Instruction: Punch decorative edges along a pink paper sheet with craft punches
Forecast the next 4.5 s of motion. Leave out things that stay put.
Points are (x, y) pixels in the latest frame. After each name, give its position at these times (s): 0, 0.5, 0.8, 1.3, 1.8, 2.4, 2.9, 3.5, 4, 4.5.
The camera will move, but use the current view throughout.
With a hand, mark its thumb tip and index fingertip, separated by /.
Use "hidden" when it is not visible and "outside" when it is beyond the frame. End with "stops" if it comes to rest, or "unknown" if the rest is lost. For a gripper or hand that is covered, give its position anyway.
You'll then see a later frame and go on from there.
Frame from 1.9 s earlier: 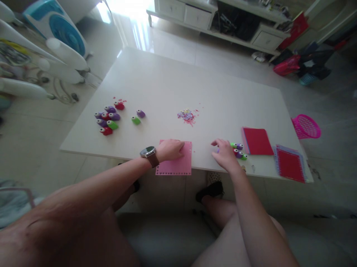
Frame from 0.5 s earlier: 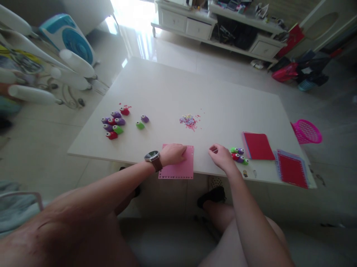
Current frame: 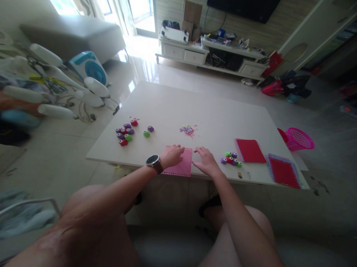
pink paper sheet: (178, 163) (188, 156) (222, 137) (209, 119) (215, 119) (204, 125) (207, 130) (210, 136) (203, 128) (188, 128)
left hand: (181, 158)/(183, 155) (167, 142)/(167, 142) (165, 135)/(166, 135) (165, 132)/(166, 131) (168, 135)/(169, 133) (169, 135)/(170, 133) (170, 135)/(172, 133) (171, 136)/(173, 134) (172, 137)/(174, 134) (168, 132)/(171, 131)
right hand: (193, 161)/(192, 154) (197, 160)/(194, 160) (232, 137)/(233, 136) (220, 119)/(217, 116) (227, 119)/(225, 116) (216, 126)/(215, 124) unknown

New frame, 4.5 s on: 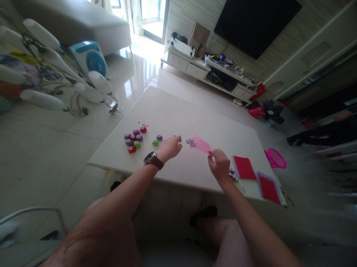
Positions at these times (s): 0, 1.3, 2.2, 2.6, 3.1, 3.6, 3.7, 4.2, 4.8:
pink paper sheet: (202, 145) (181, 172) (175, 173) (178, 172) stops
green craft punch: (156, 142) (176, 146) (201, 168) (199, 168) (198, 169) stops
left hand: (180, 145)/(181, 143) (182, 174)/(186, 170) (179, 165)/(179, 160) (181, 158)/(182, 161) stops
right hand: (210, 156)/(207, 154) (174, 147)/(174, 146) (198, 171)/(196, 168) (196, 171)/(196, 168) (195, 171)/(195, 169) (195, 171)/(195, 169) (195, 171)/(195, 169) (196, 171)/(195, 169) (194, 172)/(192, 171)

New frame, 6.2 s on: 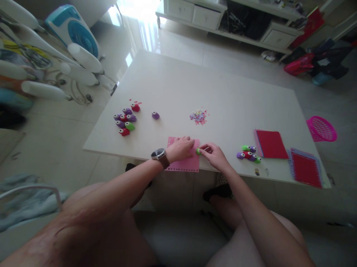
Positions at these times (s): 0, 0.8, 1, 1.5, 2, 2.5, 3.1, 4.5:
green craft punch: (199, 151) (201, 152) (203, 152) (203, 151) (215, 149) (216, 150) hidden hidden
left hand: (194, 154)/(191, 149) (201, 148)/(191, 148) (200, 149)/(192, 147) (196, 145)/(191, 147) (191, 148)/(191, 147) (190, 152)/(192, 142) (188, 151)/(191, 139) (183, 138)/(183, 136)
right hand: (198, 150)/(200, 151) (196, 151)/(204, 152) (196, 151)/(204, 151) (198, 151)/(200, 148) (213, 150)/(211, 148) (211, 151)/(209, 148) (203, 154)/(197, 154) (202, 150)/(198, 145)

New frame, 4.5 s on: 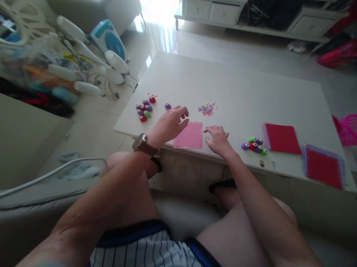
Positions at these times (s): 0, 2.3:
left hand: (187, 122)/(188, 120) outside
right hand: (206, 138)/(203, 134) outside

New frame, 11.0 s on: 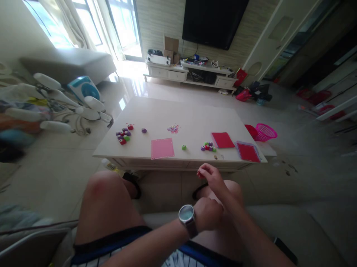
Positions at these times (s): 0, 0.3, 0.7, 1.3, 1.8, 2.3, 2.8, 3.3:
green craft punch: (184, 147) (184, 147) (182, 146) (194, 144) (194, 142) stops
purple craft punch: (144, 131) (144, 131) (144, 131) (143, 131) (144, 134) (173, 140) (181, 143) (179, 146)
left hand: (218, 212)/(216, 212) (192, 164)/(192, 167) (163, 149)/(165, 150) (142, 138)/(145, 131) (146, 138)/(147, 137) (177, 144)/(175, 140) (164, 146)/(165, 140) (165, 146)/(165, 147)
right hand: (198, 170)/(199, 174) (200, 156)/(201, 161) (183, 148)/(181, 146) (193, 145)/(193, 145) (188, 145)/(188, 145) (174, 145)/(170, 140) (182, 147)/(181, 144) (179, 149)/(179, 148)

